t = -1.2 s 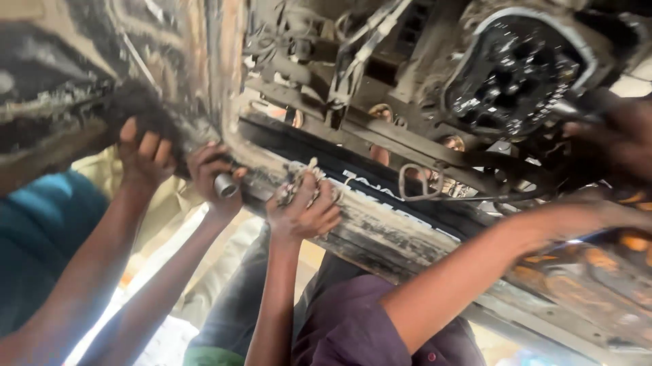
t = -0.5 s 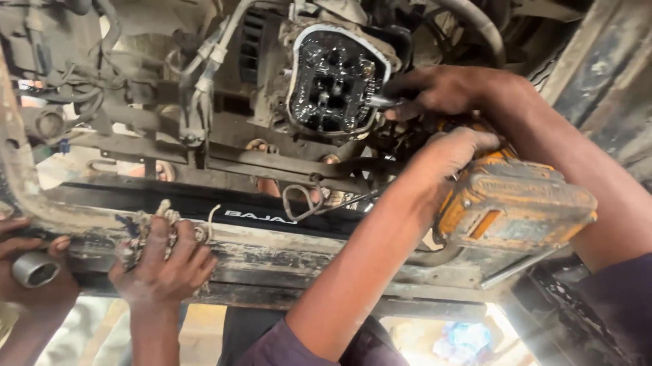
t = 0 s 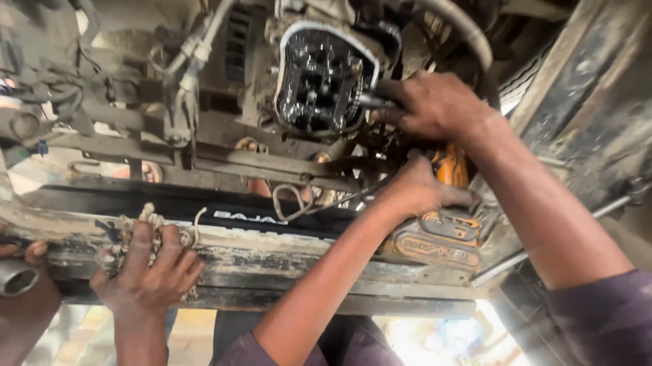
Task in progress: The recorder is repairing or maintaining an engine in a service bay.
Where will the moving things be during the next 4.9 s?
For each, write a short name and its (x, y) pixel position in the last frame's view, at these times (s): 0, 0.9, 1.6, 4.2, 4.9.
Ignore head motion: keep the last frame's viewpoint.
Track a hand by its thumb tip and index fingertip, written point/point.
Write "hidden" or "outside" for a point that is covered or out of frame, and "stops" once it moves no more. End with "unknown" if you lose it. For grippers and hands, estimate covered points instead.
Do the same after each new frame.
orange cordless impact wrench: (443, 211) (457, 202) (447, 208) (505, 47) (562, 71)
chrome socket: (375, 101) (382, 105) (390, 100) hidden hidden
left hand: (356, 210)/(333, 177) (488, 174)/(461, 159) (479, 190)/(437, 144) (419, 123)/(416, 109) (433, 120)/(419, 64)
right hand: (374, 117)/(377, 94) (408, 133)/(414, 111) (411, 127)/(421, 94) (519, 109)/outside (562, 131)/outside

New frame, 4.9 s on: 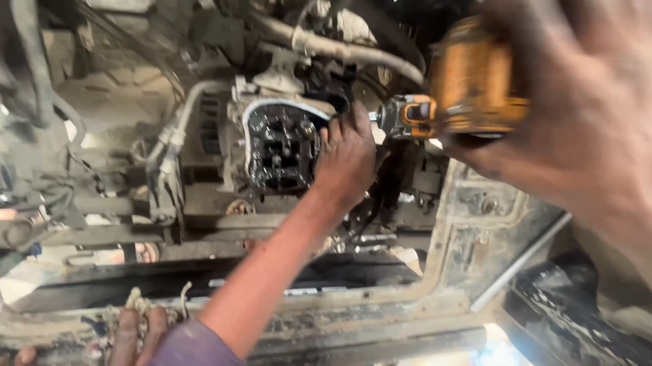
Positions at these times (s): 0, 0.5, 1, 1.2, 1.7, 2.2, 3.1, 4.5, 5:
orange cordless impact wrench: (464, 89) outside outside outside outside (272, 43) outside hidden hidden
left hand: (380, 144)/(354, 100) (358, 218)/(341, 209) (349, 226)/(338, 232) (349, 224)/(337, 217) (345, 228)/(331, 184) outside (156, 223)/(170, 204) (54, 250)/outside (46, 239)/outside
right hand: (470, 143)/(472, 10) (570, 23)/outside outside (413, 9)/outside (408, 39)/outside (434, 8)/outside (444, 61)/(499, 24) (464, 62)/outside (497, 31)/(517, 7)

